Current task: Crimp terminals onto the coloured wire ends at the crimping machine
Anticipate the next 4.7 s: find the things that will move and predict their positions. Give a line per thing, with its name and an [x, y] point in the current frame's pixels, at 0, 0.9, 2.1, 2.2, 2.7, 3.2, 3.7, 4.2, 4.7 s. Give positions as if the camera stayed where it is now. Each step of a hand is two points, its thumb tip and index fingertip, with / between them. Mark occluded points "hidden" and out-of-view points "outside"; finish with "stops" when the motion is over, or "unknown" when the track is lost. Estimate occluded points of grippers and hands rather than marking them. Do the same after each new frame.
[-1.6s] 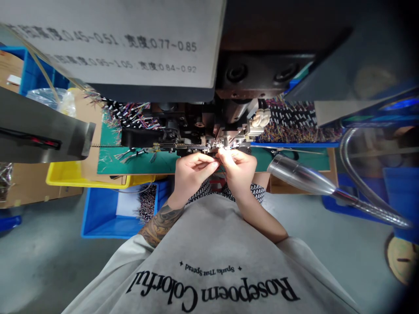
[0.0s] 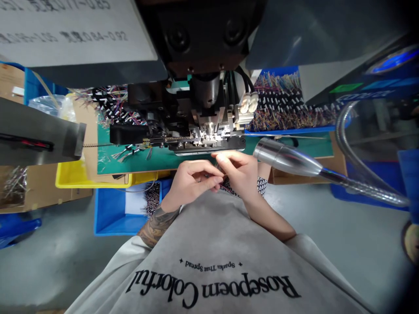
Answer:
coloured wire harness with black sleeve: [221, 179] [220, 176] [226, 176] [221, 172] [204, 171] [201, 155] [203, 154] stops
left hand: [223, 177]/[221, 178] [224, 176]/[221, 178] [223, 173]/[224, 170] [222, 171]/[222, 168] [210, 169]/[213, 170] [208, 157]/[211, 157] [206, 156]/[201, 158] [206, 157]/[195, 161] [205, 155]/[191, 161]
right hand: [219, 155]/[214, 157] [228, 162]/[229, 170] unknown

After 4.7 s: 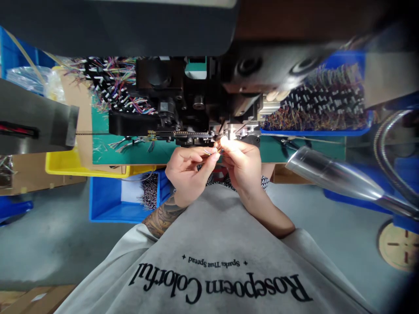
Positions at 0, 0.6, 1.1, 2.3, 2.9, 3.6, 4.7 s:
coloured wire harness with black sleeve: [218, 151] [221, 164] [227, 176] [232, 183] [226, 198] [227, 198] [230, 197]
left hand: [219, 155]/[203, 160] [230, 171]/[217, 163] [241, 178]/[233, 176] unknown
right hand: [219, 140]/[216, 150] [222, 157]/[222, 158] [232, 161]/[233, 171] [224, 192]/[229, 197] [225, 172]/[228, 173] [229, 169]/[234, 173] [234, 170]/[232, 174]

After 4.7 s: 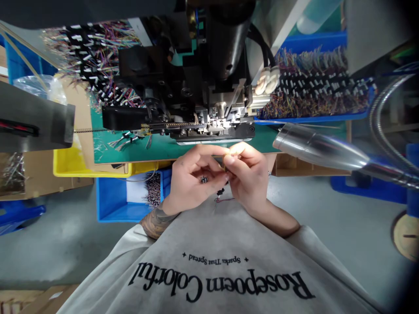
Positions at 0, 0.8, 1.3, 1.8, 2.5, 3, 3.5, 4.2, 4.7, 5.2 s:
coloured wire harness with black sleeve: [223, 183] [222, 184] [227, 169] [264, 176] [228, 184] [226, 183] [229, 186] stops
left hand: [231, 177]/[226, 153] [229, 178]/[227, 153] [223, 175]/[228, 165] [247, 191]/[254, 191] [233, 159]/[230, 163] [231, 156]/[226, 158] [231, 156]/[228, 155] [237, 156]/[230, 158] [232, 154]/[232, 154] [233, 152]/[230, 157]
right hand: [224, 155]/[225, 162] [224, 157]/[225, 162] [235, 164]/[228, 180] [268, 180]/[264, 184] [223, 197]/[235, 198] [222, 198]/[234, 198] [226, 197]/[235, 200] [226, 200]/[232, 203] [225, 199]/[231, 202] [224, 203]/[231, 204]

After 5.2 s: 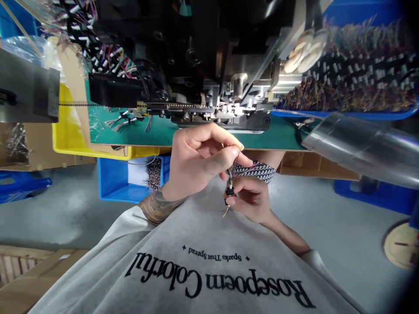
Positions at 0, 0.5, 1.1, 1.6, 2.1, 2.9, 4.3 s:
coloured wire harness with black sleeve: [230, 186] [234, 188] [232, 187] [231, 187] [231, 185] [229, 178] [253, 170]
left hand: [244, 146]/[239, 152] [247, 147]/[247, 149] [251, 149]/[246, 150] [248, 148]/[246, 150] [248, 151]/[248, 147] [245, 141]/[236, 147] [257, 173]/[245, 171]
right hand: [224, 200]/[232, 202] [228, 206]/[232, 205] [226, 203]/[231, 203] [225, 204]/[229, 203] [224, 199]/[230, 200] [224, 191]/[229, 193] [260, 154]/[255, 167]

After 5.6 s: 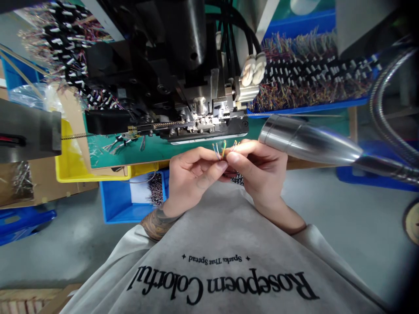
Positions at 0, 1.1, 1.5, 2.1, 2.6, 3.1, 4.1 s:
coloured wire harness with black sleeve: [225, 162] [225, 164] [224, 162] [230, 167] [230, 169] [230, 170] [228, 158]
left hand: [228, 164]/[222, 163] [231, 169]/[223, 168] [229, 166]/[223, 167] [234, 173]/[227, 173] [235, 176]/[230, 173] [234, 176]/[229, 175] [234, 161]/[226, 163]
right hand: [228, 155]/[228, 160] [224, 154]/[229, 156] [228, 151]/[233, 155] [231, 153]/[233, 157] [235, 154]/[236, 165] [233, 155]/[234, 164] [231, 139]/[238, 155]

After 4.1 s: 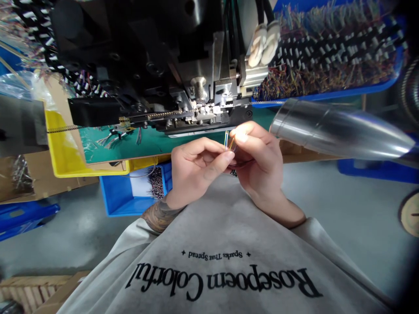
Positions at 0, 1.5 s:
coloured wire harness with black sleeve: [231, 152] [219, 169]
left hand: [238, 155]/[228, 157] [219, 138]/[220, 144]
right hand: [235, 130]/[243, 149] [217, 185]/[217, 179]

